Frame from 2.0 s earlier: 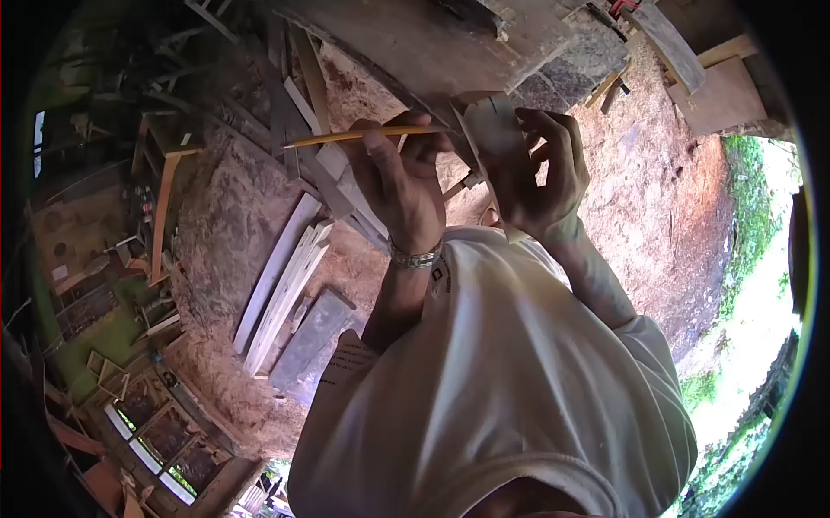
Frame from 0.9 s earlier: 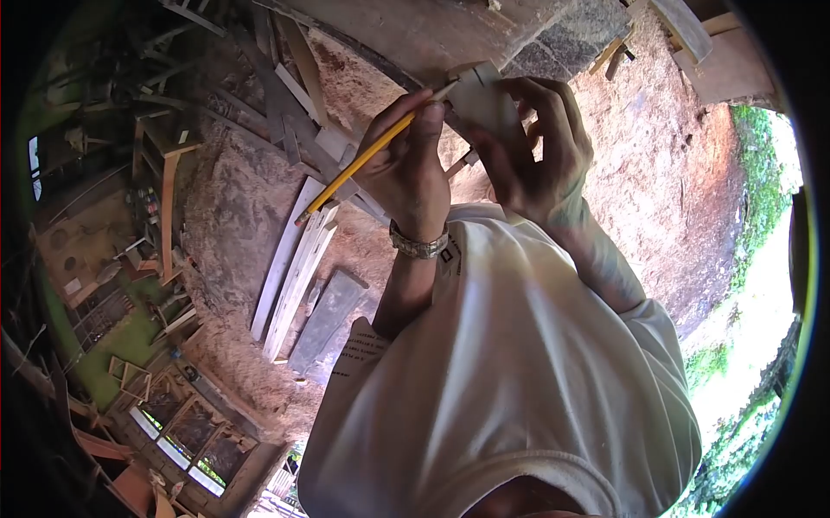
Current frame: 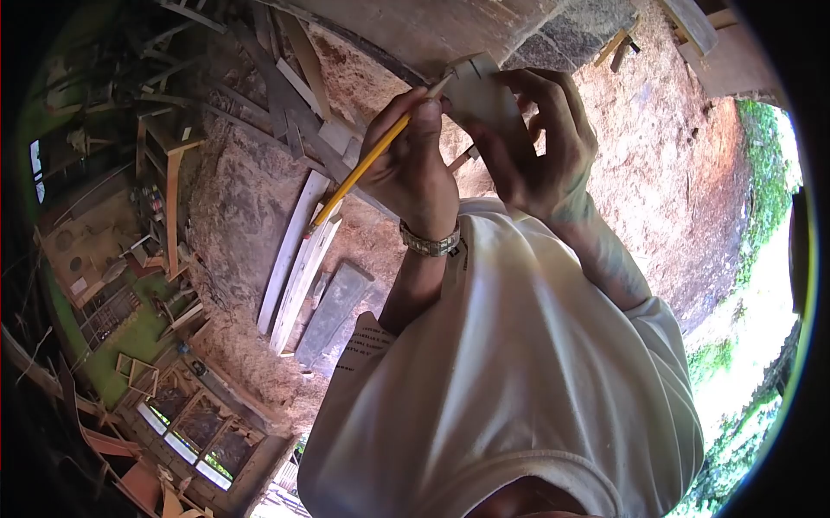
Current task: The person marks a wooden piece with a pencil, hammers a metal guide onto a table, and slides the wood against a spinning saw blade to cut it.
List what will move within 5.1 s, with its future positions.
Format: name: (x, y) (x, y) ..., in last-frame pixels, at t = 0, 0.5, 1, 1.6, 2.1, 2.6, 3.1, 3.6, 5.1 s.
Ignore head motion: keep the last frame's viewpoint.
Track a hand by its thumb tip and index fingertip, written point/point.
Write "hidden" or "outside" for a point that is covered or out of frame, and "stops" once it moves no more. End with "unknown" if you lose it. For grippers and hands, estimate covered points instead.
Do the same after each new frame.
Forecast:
yellow pencil: (371, 155) (378, 159) (382, 158) (384, 152) (381, 147) (377, 46) (341, 21) hidden outside
half-round wooden piece: (484, 104) (485, 100) (488, 99) (491, 94) (490, 98) (521, 95) (522, 81) outside outside
left hand: (428, 103)/(415, 91) (440, 101)/(422, 89) (440, 101)/(423, 90) (439, 93)/(429, 85) (430, 94)/(418, 83) (434, 13)/(458, 25) outside (373, 42)/(375, 41) outside
right hand: (480, 122)/(505, 76) (479, 119)/(504, 68) (482, 121)/(507, 71) (481, 115)/(508, 65) (480, 119)/(508, 68) (513, 106)/(546, 36) (538, 142)/(578, 112) outside outside

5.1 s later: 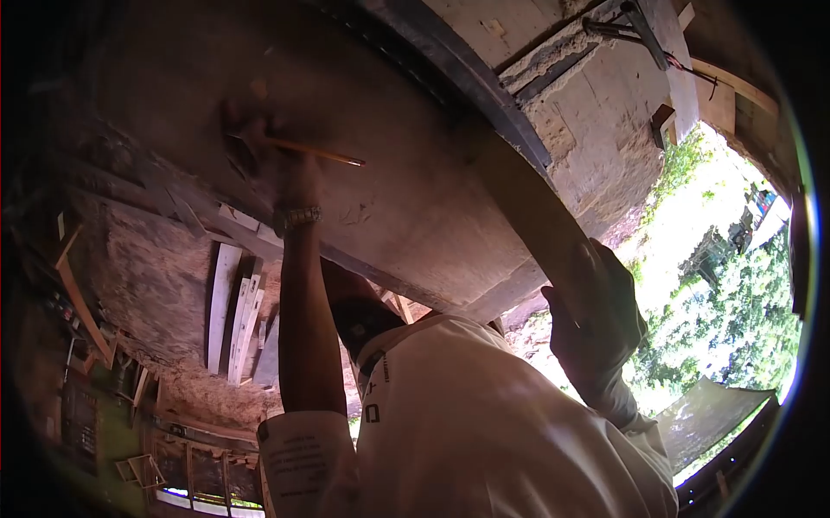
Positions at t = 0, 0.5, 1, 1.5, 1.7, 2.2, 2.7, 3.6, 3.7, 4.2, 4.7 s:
yellow pencil: (311, 150) (312, 151) (311, 150) (310, 150) (309, 149) (309, 148) hidden hidden hidden (353, 358) (384, 367)
half-round wooden piece: (534, 214) (531, 211) (531, 219) (529, 215) (531, 209) (535, 216) (542, 261) (473, 268) stops
left hand: (285, 116)/(267, 119) (283, 120)/(266, 121) (288, 117)/(266, 116) (283, 121)/(267, 124) (281, 122)/(265, 123) (281, 120)/(262, 125) (264, 175)/(257, 158) (375, 380)/(380, 368) (376, 375)/(380, 362) (368, 361)/(372, 352) (377, 361)/(379, 353)
right hand: (562, 286)/(579, 240) (565, 286)/(580, 237) (560, 294)/(578, 249) (570, 289)/(588, 247) (568, 290)/(587, 242) (568, 296)/(589, 254) (518, 343)/(518, 333) outside/(567, 517) outside outside outside/(599, 510)

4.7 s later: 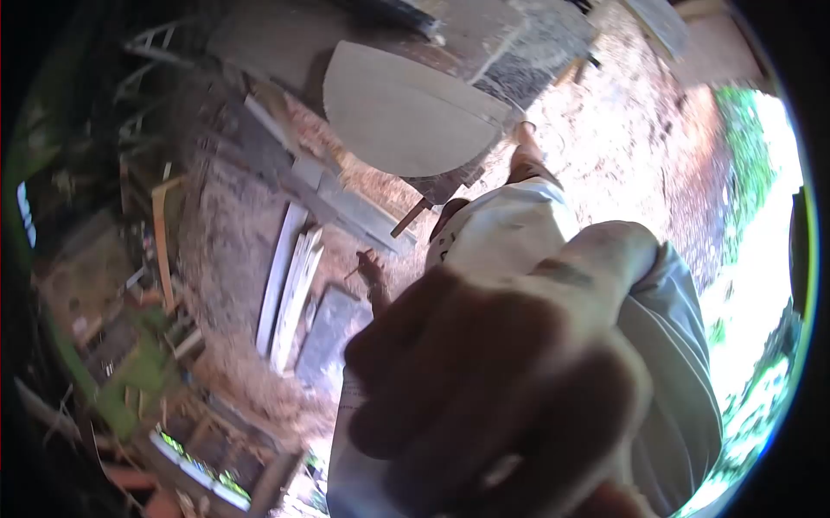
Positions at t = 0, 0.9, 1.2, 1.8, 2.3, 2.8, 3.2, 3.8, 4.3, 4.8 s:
yellow pencil: (357, 268) (533, 7) outside hidden hidden hidden hidden hidden hidden hidden
left hand: (349, 252)/(358, 253) (550, 34)/(542, 34) (545, 55)/(541, 47) (462, 104)/(456, 99) (451, 103)/(447, 99) (443, 102)/(441, 97) (442, 101)/(442, 98) (375, 79)/(347, 74) (356, 56)/(328, 59) (352, 59)/(326, 66)
right hand: (480, 506)/(463, 427) (544, 12)/(537, 22) outside/(555, 3) (628, 15)/(617, 12) (622, 149)/(616, 152) (624, 111)/(609, 110) (632, 126)/(617, 125) (630, 134)/(618, 127) outside outside

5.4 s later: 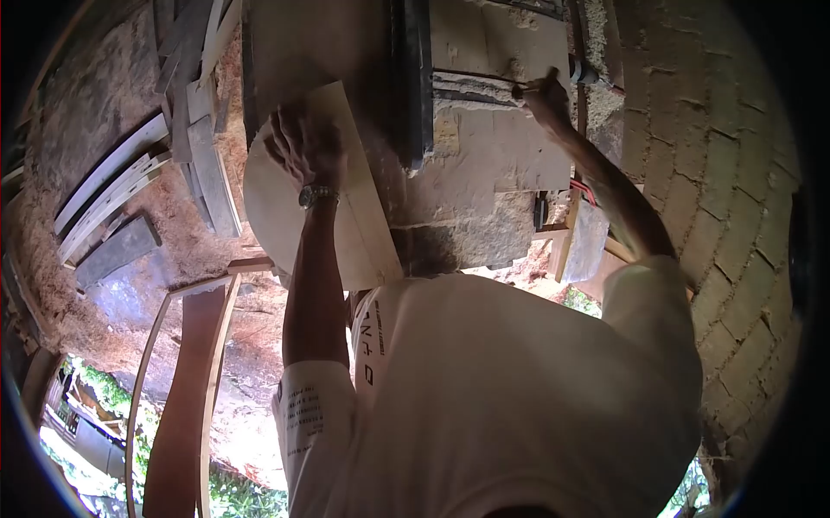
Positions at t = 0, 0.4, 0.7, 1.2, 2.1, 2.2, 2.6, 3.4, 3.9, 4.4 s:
half-round wooden piece: (324, 192) (324, 192) (324, 192) (324, 192) (324, 192) (324, 192) (324, 192) (313, 211) (312, 221) (329, 241)
claw hammer: hidden hidden hidden hidden hidden hidden hidden hidden (512, 261) (450, 297)
metal T-handle clamp screw: (547, 85) (542, 103) (541, 93) stops
left hand: (333, 125)/(303, 100) (332, 122)/(299, 99) (333, 122)/(300, 97) (335, 122)/(303, 97) (328, 122)/(302, 98) (331, 122)/(303, 99) (330, 129)/(303, 107) (316, 123)/(292, 101) (289, 129)/(263, 121) (277, 153)/(267, 144)
right hand: (524, 90)/(532, 71) (543, 98)/(530, 78) (538, 110)/(531, 93) outside outside outside (552, 48)/(552, 51) (523, 263)/(527, 258) (509, 266)/(509, 267) (438, 269)/(443, 248)

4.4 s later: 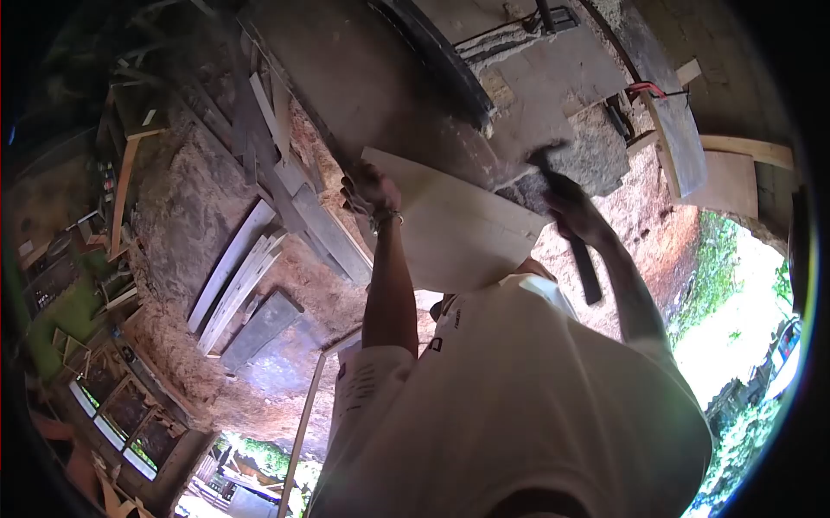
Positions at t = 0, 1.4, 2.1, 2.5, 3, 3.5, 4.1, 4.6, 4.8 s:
half-round wooden piece: (447, 227) (422, 232) (423, 221) (423, 222) (415, 222) (425, 237) (426, 228) (446, 226) (444, 223)
claw hammer: (568, 220) (427, 176) (315, 33) (326, 14) (329, 12) (418, 134) (466, 179) (538, 171) (563, 158)
long dark metal guide fence: (441, 58) (441, 58) (441, 58) (429, 30) (428, 35) (435, 21) (441, 38) (445, 47) (445, 47)
right hand: (543, 195)/(541, 178) (426, 130)/(420, 141) (307, 14)/(303, 18) (316, 15)/(310, 25) (317, 2)/(312, 14) (423, 139)/(419, 116) (480, 194)/(478, 168) (554, 208)/(553, 173) (574, 185)/(576, 164)

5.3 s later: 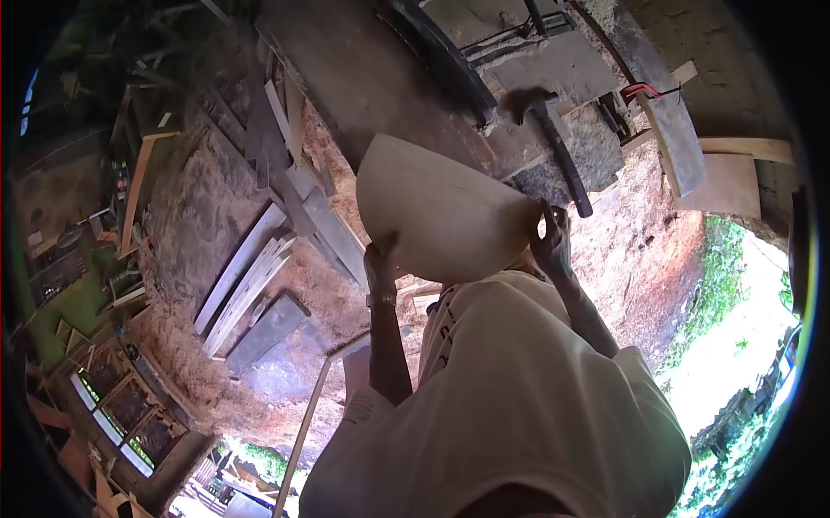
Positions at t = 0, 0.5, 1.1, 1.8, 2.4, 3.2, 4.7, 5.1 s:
half-round wooden piece: (441, 214) (453, 150) (490, 137) (494, 136) (475, 118) (473, 117) (487, 156) hidden
claw hammer: (558, 150) (558, 150) (558, 150) (558, 150) (570, 129) (542, 116) (552, 102) (544, 102)
left hand: (399, 230)/(392, 230) (403, 137)/(403, 126) (466, 135)/(439, 94) (469, 137)/(440, 101) (469, 133)/(438, 93) (468, 133)/(435, 93) (469, 154)/(456, 132) unknown
right hand: (533, 221)/(542, 199) (509, 204)/(518, 162) (518, 232)/(542, 205) (547, 199)/(559, 199) (555, 84)/(545, 93) (516, 78)/(517, 88) (528, 82)/(532, 70) (522, 83)/(523, 67)

